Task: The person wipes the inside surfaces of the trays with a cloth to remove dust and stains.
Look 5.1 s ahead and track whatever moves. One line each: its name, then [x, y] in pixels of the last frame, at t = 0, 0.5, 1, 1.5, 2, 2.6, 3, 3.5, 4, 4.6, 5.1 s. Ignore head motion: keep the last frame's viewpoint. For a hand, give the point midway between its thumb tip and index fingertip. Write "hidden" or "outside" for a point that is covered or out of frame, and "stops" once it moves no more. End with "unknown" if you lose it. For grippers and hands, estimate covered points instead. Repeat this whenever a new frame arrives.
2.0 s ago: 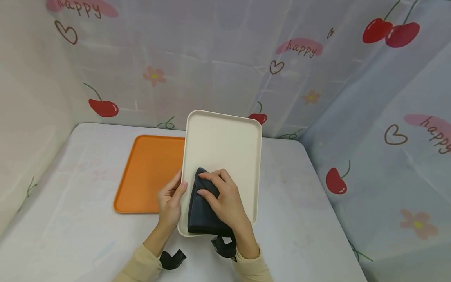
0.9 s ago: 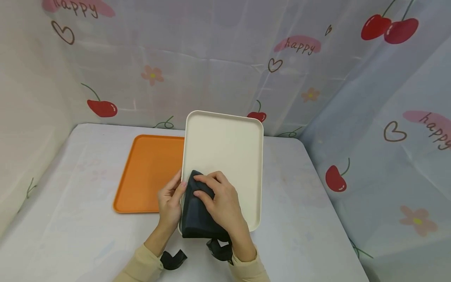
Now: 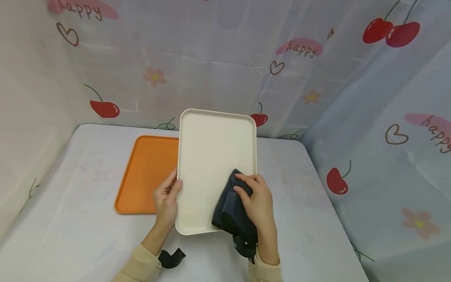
dark folded cloth: [235, 206] [247, 208] [245, 208] [242, 208] [225, 209] [202, 216] [197, 221] [197, 220] [207, 218] [232, 214] [243, 212]
right hand: [236, 181] [250, 183] [249, 183] [243, 183] [224, 185] [193, 193] [185, 198] [186, 198] [199, 194] [231, 189] [246, 187]

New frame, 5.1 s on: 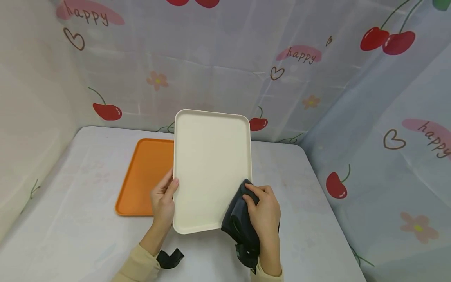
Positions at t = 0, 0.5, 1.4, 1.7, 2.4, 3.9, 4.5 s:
dark folded cloth: [244, 215] [243, 216] [216, 223] [205, 225] [194, 232] [232, 225] [240, 225]
right hand: [247, 190] [246, 190] [213, 197] [198, 201] [183, 208] [235, 199] [246, 198]

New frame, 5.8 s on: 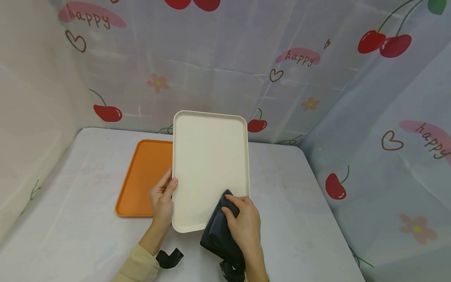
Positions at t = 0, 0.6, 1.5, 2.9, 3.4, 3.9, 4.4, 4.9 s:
dark folded cloth: [225, 228] [202, 234] [191, 244] [208, 242] [224, 238] [238, 234] [241, 232] [245, 228]
right hand: [226, 202] [197, 208] [179, 221] [205, 219] [221, 215] [238, 212] [244, 209] [251, 203]

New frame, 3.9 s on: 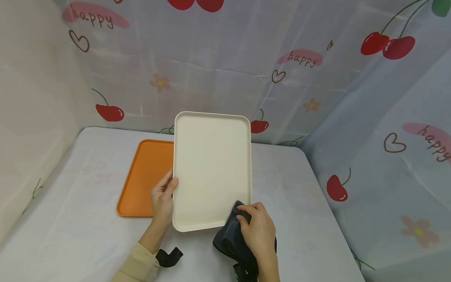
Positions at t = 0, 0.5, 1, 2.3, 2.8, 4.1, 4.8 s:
cream white tray: [212, 171] [212, 171] [209, 171] [229, 183] stops
dark folded cloth: [239, 235] [242, 233] [247, 229] [283, 203] [280, 202] [268, 208] [267, 212]
left hand: [178, 171] [178, 171] [175, 171] [205, 175] [205, 181] [121, 159] [133, 166]
right hand: [240, 213] [245, 210] [252, 204] [289, 179] [286, 178] [277, 185] [274, 189]

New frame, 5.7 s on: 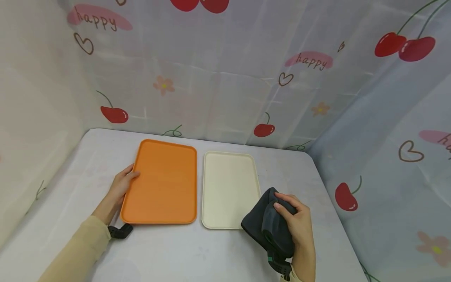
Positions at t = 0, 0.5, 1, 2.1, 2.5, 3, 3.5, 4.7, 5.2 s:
orange tray: [163, 182] [159, 181] [172, 182] [209, 194] [208, 194] [207, 194] [202, 191] [197, 188] [199, 188]
dark folded cloth: [269, 222] [268, 223] [263, 222] [205, 174] [193, 171] [197, 169] [217, 166] [228, 171] [213, 172]
left hand: [139, 166] [132, 166] [139, 163] [178, 177] [176, 178] [172, 179] [166, 175] [162, 173] [163, 173]
right hand: [277, 199] [275, 200] [272, 198] [202, 147] [183, 146] [193, 140] [221, 138] [237, 143] [218, 145]

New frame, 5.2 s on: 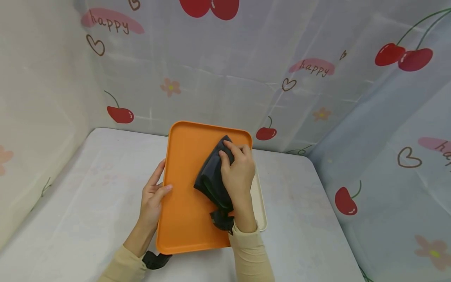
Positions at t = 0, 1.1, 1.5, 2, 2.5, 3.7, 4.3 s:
dark folded cloth: [219, 172] [190, 180] [189, 180] [197, 179] [221, 179] [231, 183] [225, 183]
right hand: [224, 146] [183, 152] [180, 153] [195, 151] [226, 152] [239, 155] [231, 156]

